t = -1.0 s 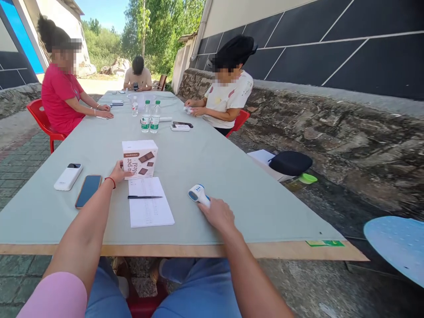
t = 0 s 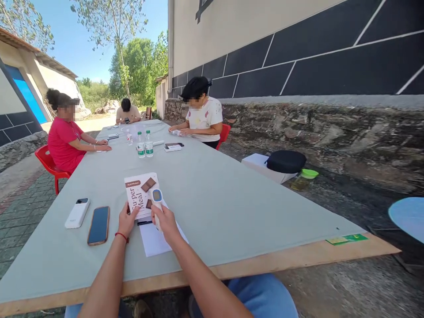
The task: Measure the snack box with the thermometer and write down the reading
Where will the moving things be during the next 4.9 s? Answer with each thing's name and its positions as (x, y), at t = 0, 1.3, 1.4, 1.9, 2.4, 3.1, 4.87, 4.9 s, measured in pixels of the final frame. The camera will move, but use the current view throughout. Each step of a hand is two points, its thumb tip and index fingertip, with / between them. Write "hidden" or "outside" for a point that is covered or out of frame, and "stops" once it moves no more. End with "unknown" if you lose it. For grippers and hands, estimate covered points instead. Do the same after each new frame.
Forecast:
white and blue infrared thermometer: (157, 201) (157, 199) (157, 199) (157, 200) (159, 200) (167, 211) (216, 221) (216, 221)
black pen: (147, 223) (147, 223) (147, 223) (147, 223) (147, 223) (147, 223) (156, 222) (158, 223)
left hand: (138, 206)/(136, 201) (141, 208)/(137, 202) (141, 208)/(138, 202) (141, 209)/(138, 201) (141, 208)/(138, 202) (140, 208)/(138, 201) (138, 207)/(128, 197) (138, 207)/(128, 198)
right hand: (151, 204)/(154, 213) (153, 205)/(156, 212) (153, 205)/(156, 212) (152, 207)/(156, 213) (152, 205)/(153, 206) (160, 220)/(160, 220) (170, 223)/(167, 225) (171, 223)/(169, 225)

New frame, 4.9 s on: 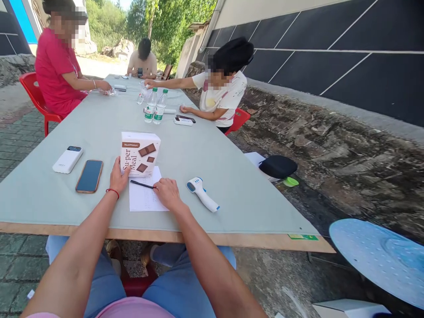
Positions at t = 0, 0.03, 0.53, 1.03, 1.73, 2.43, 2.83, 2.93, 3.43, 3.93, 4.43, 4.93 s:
black pen: (144, 185) (146, 186) (179, 199) (178, 202) (175, 202) (176, 202) (175, 202) (175, 202) (174, 202) (175, 202) (177, 202) (178, 203)
left hand: (130, 168)/(121, 156) (130, 168)/(122, 156) (135, 174)/(125, 160) (135, 180)/(125, 160) stops
right hand: (157, 188)/(154, 189) (159, 188)/(156, 190) (163, 197)/(162, 197) (161, 203)/(160, 204) stops

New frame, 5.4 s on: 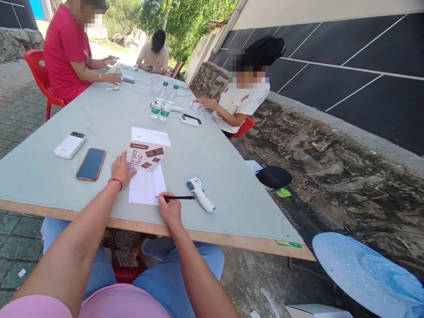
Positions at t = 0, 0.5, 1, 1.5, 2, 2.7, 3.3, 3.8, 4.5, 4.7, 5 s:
white Super Meal snack box: (147, 150) (147, 150) (147, 150) (147, 150) (148, 150) (146, 148) (135, 160) (139, 163) stops
white and blue infrared thermometer: (200, 193) (200, 193) (200, 193) (200, 193) (200, 193) (197, 188) (174, 171) (155, 168) stops
black pen: (176, 197) (175, 197) (177, 198) (176, 197) (193, 194) (168, 174) stops
left hand: (134, 171)/(127, 151) (134, 171)/(127, 152) (134, 171)/(127, 151) (134, 171)/(127, 152) (134, 171)/(127, 151) (135, 161)/(129, 149) (124, 167)/(121, 162) (126, 171)/(122, 164) stops
right hand: (161, 197)/(159, 198) (161, 197)/(159, 198) (162, 197)/(160, 198) (162, 197)/(160, 198) (176, 189)/(173, 190) (192, 193)/(199, 192) (166, 180)/(161, 178) (147, 174)/(147, 184) (143, 172)/(144, 180) stops

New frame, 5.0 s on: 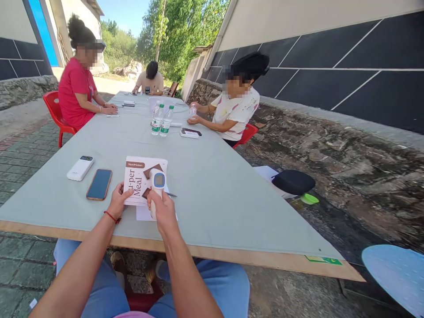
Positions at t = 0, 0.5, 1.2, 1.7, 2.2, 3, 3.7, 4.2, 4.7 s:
white Super Meal snack box: (145, 181) (144, 181) (142, 178) (148, 157) (150, 158) (153, 160) stops
white and blue infrared thermometer: (158, 186) (158, 190) (190, 204) (211, 200) (217, 208) stops
black pen: (170, 194) (170, 194) (170, 194) (170, 194) (164, 189) (182, 213) (174, 212) (173, 212) (176, 212)
left hand: (133, 190)/(129, 183) (133, 190)/(129, 183) (131, 187)/(127, 180) (142, 164)/(133, 159) unknown
right hand: (149, 191)/(150, 197) (150, 197)/(150, 202) (179, 215)/(174, 211) (213, 209)/(213, 204) (175, 196)/(173, 192) (170, 208)/(168, 207) (168, 212)/(167, 214) stops

